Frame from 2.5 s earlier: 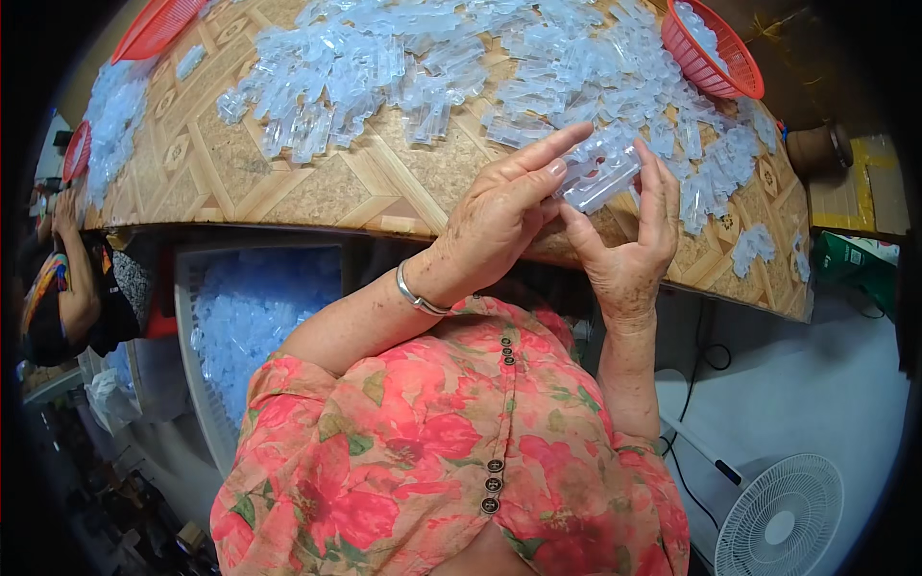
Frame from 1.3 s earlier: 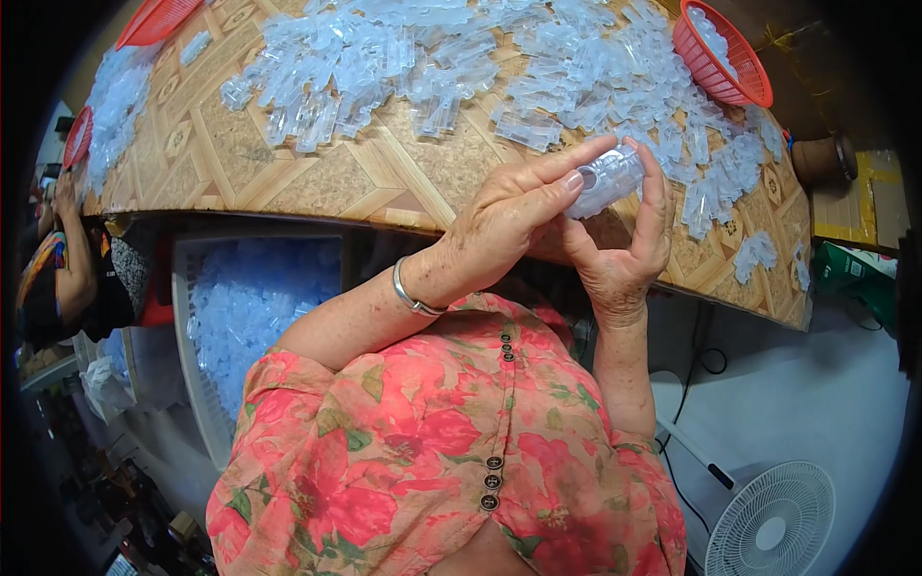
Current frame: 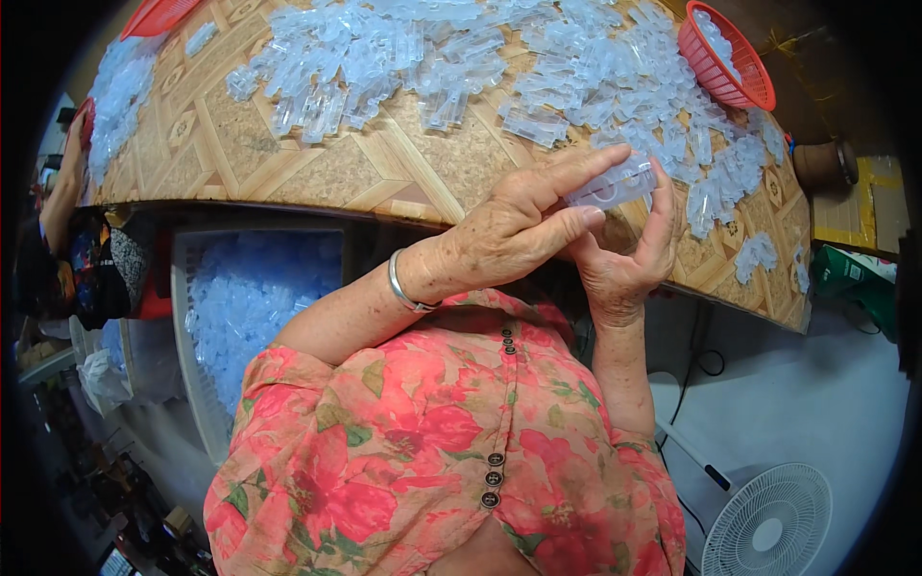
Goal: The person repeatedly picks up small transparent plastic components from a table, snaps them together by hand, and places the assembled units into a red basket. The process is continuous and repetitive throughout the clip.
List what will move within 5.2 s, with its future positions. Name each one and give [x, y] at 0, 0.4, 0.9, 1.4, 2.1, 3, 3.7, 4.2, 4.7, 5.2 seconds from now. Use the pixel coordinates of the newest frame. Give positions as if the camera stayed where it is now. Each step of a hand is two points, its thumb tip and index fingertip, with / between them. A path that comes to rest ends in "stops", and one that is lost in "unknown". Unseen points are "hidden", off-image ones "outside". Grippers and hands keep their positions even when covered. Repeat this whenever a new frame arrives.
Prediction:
clear plastic casing with round hole: [617, 184] [621, 185] [616, 181] [595, 182] [554, 198] [564, 189] [565, 185] [568, 185] [572, 184] [560, 181]
small clear plastic clip: hidden hidden hidden hidden hidden hidden [626, 213] [602, 180] hidden hidden
left hand: [595, 202]/[622, 145] [593, 189]/[619, 148] [592, 191]/[615, 142] [588, 210]/[607, 152] [538, 208]/[555, 176] [550, 208]/[565, 153] [551, 204]/[564, 147] [551, 200]/[562, 152] [545, 197]/[564, 160] [554, 185]/[562, 153]
right hand: [552, 210]/[646, 166] [556, 208]/[649, 166] [557, 205]/[650, 162] [551, 201]/[630, 159] [561, 222]/[582, 185] [669, 99]/[676, 88] [634, 220]/[633, 205] [602, 198]/[612, 174] [565, 187]/[572, 161] [579, 176]/[583, 188]

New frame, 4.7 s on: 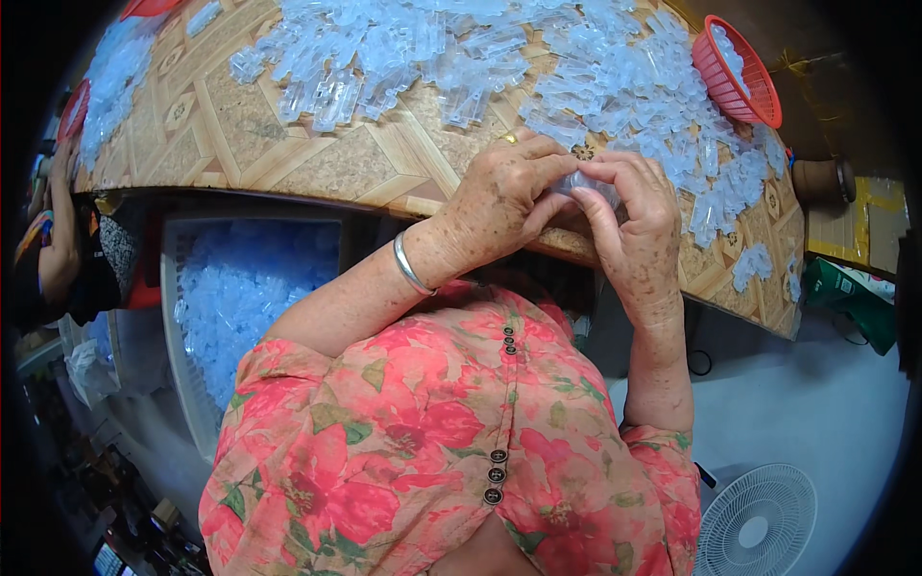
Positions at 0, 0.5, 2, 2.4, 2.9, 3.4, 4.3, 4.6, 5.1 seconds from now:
clear plastic shell with round hole: hidden hidden hidden hidden outside outside [622, 189] [618, 181] [590, 178]
left hand: [558, 199]/[581, 164] [571, 189]/[580, 158] [268, 309]/[262, 282] outside outside outside [613, 189]/[622, 153] [606, 184]/[606, 143] [592, 176]/[592, 158]
right hand: [581, 192]/[590, 167] [595, 181]/[595, 192] [586, 197]/[575, 189] [584, 217]/[581, 202] [577, 232]/[577, 214] [581, 219]/[582, 201] [637, 194]/[647, 164] [647, 208]/[646, 179] [696, 218]/[710, 206]

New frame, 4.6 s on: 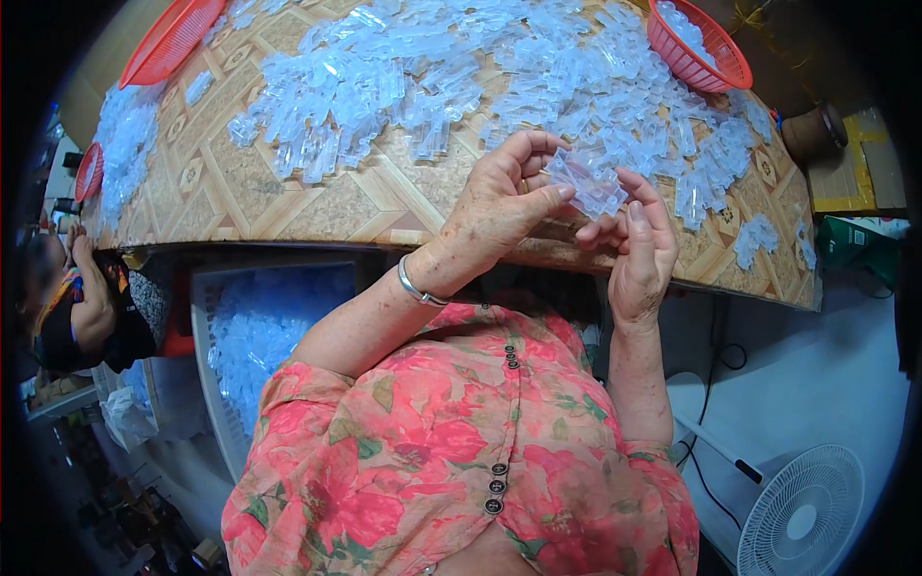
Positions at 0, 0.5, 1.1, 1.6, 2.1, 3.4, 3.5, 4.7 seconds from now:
clear plastic shell with round hole: [586, 181] [556, 184] [568, 185] [584, 171] [571, 174] [586, 184] [586, 184] [579, 199]
clear plastic half shell: [748, 246] [748, 246] [739, 239] [661, 205] [586, 190] [590, 191] [591, 190] hidden
left hand: [571, 187]/[568, 147] [556, 182]/[556, 165] [567, 185]/[563, 170] [591, 187]/[591, 138] [546, 172]/[572, 148] [569, 193]/[587, 146] [569, 193]/[587, 147] [568, 228]/[585, 166]
right hand: [620, 202]/[616, 173] [679, 202]/[691, 186] [729, 240]/[743, 248] [639, 205]/[669, 187] [561, 233]/[604, 148] [564, 228]/[610, 152] [564, 227]/[611, 151] [551, 225]/[598, 162]

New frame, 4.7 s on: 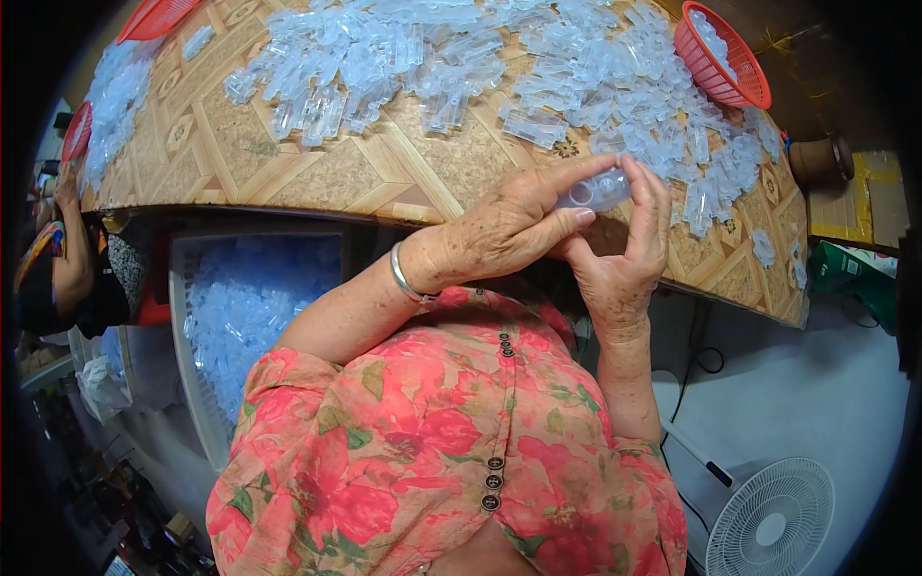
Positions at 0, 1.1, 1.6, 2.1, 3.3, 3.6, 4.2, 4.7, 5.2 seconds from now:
clear plastic shell with round hole: [596, 192] [568, 190] [566, 188] [562, 186] [564, 185] [568, 182] [567, 206] [561, 193] hidden
small clear plastic clip: hidden hidden [678, 113] [604, 214] hidden hidden hidden hidden hidden
left hand: [582, 220]/[605, 159] [543, 201]/[560, 162] [545, 203]/[561, 158] [541, 199]/[555, 158] [544, 197]/[559, 145] [553, 183]/[553, 155] [564, 199]/[572, 189] [547, 189]/[561, 171] [248, 324]/[246, 311]
right hand: [563, 214]/[622, 158] [670, 134]/[676, 123] [678, 107]/[681, 101] [605, 225]/[606, 204] [568, 195]/[591, 145] [577, 184]/[586, 179] [567, 187]/[569, 198] [572, 190]/[574, 177] [569, 212]/[565, 194]

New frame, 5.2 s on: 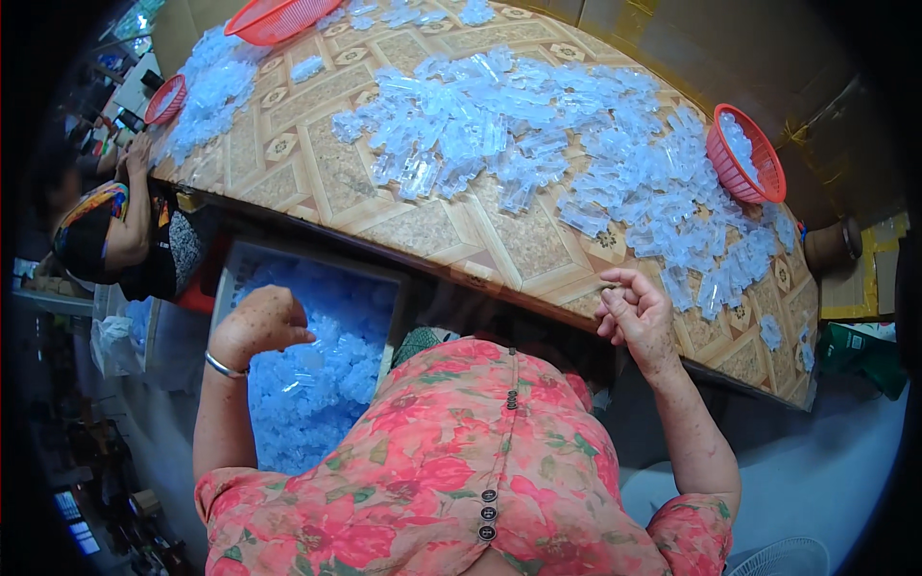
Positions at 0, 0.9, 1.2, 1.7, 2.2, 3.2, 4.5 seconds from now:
clear plastic shell with tabs: hidden [496, 66] [497, 54] [515, 178] [513, 244] [615, 260] [618, 285]
clear plastic half shell: hidden hidden hidden hidden hidden [760, 269] [651, 278]
left hand: [310, 331]/[309, 321] [492, 70]/[486, 46] [506, 57]/[495, 50] [516, 175]/[531, 175] [510, 243]/[524, 234] [603, 264]/[623, 253] [566, 82]/[570, 65]
right hand: [603, 292]/[601, 277] [597, 320]/[601, 301] [599, 311]/[601, 295] [577, 150]/[583, 132] [555, 154]/[568, 127] [752, 261]/[764, 266] [661, 306]/[658, 284]

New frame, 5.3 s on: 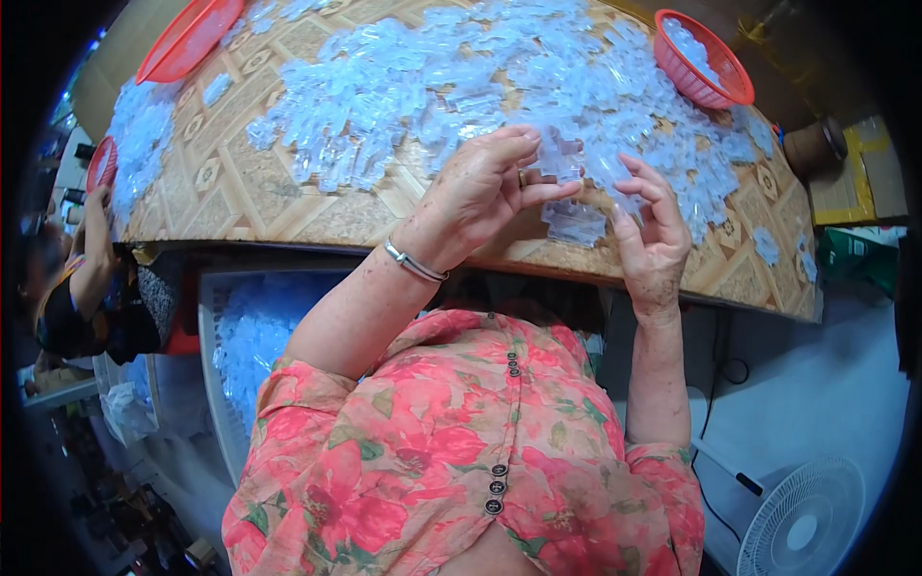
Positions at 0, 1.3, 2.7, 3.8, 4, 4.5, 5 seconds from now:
clear plastic half shell: [612, 177] [636, 199] [640, 184] [601, 198] [609, 198] [593, 205] [604, 201]
clear plastic shell with tabs: [556, 153] [565, 187] [568, 187] [573, 182] [572, 184] [579, 191] [566, 182]
left hand: [533, 133]/[549, 128] [542, 159]/[571, 150] [571, 214]/[585, 160] [548, 175]/[581, 156] [550, 171]/[580, 151] [563, 196]/[586, 155] [539, 175]/[573, 154]
right hand: [616, 208]/[621, 186] [643, 207]/[654, 176] [617, 220]/[654, 153] [564, 227]/[624, 158] [571, 229]/[629, 159] [562, 236]/[613, 160] [594, 234]/[613, 156]

